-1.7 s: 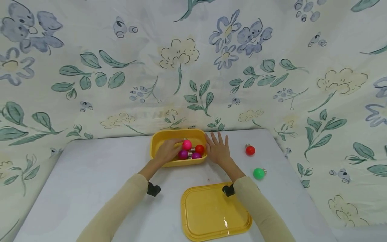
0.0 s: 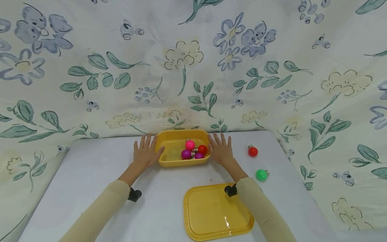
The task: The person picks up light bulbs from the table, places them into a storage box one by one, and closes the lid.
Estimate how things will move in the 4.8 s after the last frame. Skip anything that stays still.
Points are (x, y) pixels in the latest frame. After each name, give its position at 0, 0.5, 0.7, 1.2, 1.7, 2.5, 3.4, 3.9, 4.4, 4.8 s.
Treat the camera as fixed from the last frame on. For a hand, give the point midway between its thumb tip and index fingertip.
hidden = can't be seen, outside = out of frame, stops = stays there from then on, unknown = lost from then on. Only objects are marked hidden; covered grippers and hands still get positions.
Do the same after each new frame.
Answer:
green light bulb: (262, 175) (262, 175) (262, 175) (262, 175) (262, 175) (261, 174) (253, 168) (241, 158) (221, 147) (205, 141)

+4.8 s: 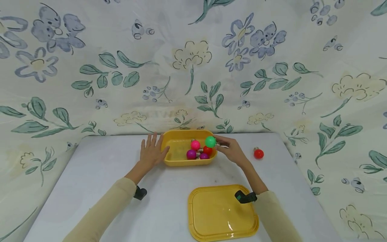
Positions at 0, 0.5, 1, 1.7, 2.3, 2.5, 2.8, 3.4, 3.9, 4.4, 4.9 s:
green light bulb: (211, 142) (196, 139) (189, 136) (185, 139) (186, 141) (186, 143) stops
right hand: (204, 141) (189, 138) (182, 136) (178, 138) (179, 140) (178, 141) (179, 142) (181, 140) (191, 139) (210, 140) (230, 143)

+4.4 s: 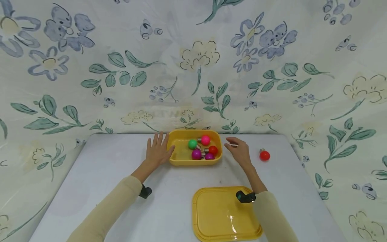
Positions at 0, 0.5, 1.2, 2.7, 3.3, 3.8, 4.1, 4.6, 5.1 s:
red light bulb: (264, 155) (264, 155) (264, 155) (252, 147) (233, 143) (213, 143) (202, 145) (193, 146) (188, 146)
right hand: (216, 141) (236, 144) (253, 147) (241, 146) (222, 141) (203, 142) (191, 144) (183, 145) (179, 145)

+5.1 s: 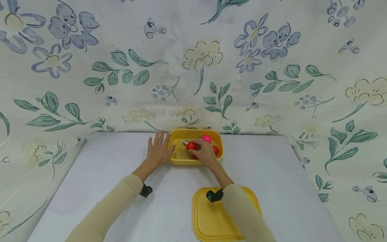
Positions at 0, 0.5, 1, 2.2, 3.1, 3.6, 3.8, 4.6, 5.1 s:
red light bulb: (190, 146) (188, 146) (189, 148) (191, 149) (177, 157) stops
right hand: (181, 145) (178, 146) (178, 147) (179, 147) (189, 144) (199, 148) (203, 151) (221, 172) (240, 189)

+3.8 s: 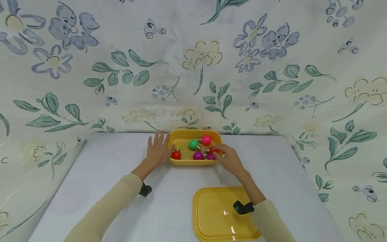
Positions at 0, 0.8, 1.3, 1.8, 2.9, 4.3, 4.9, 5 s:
yellow plastic lid: (228, 214) (228, 214) (228, 214) (228, 214) (222, 211) (211, 194) (206, 180) (205, 178)
left hand: (162, 139) (168, 157) (178, 192) (181, 201) (180, 196) (174, 190) (167, 178) (166, 176)
right hand: (203, 151) (221, 172) (240, 189) (247, 203) (240, 205) (227, 191) (224, 177) (223, 176)

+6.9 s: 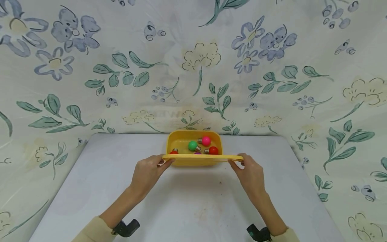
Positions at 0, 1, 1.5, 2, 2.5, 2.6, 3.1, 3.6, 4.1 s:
yellow plastic lid: (203, 157) (200, 155) (199, 156) (199, 153) (198, 150) (198, 150) (197, 146) (197, 144) (195, 142)
left hand: (161, 161) (159, 152) (158, 152) (158, 154) (160, 154) (160, 154) (160, 152) (162, 150) (162, 149)
right hand: (222, 160) (217, 158) (219, 156) (219, 156) (216, 156) (216, 155) (214, 153) (212, 150) (209, 149)

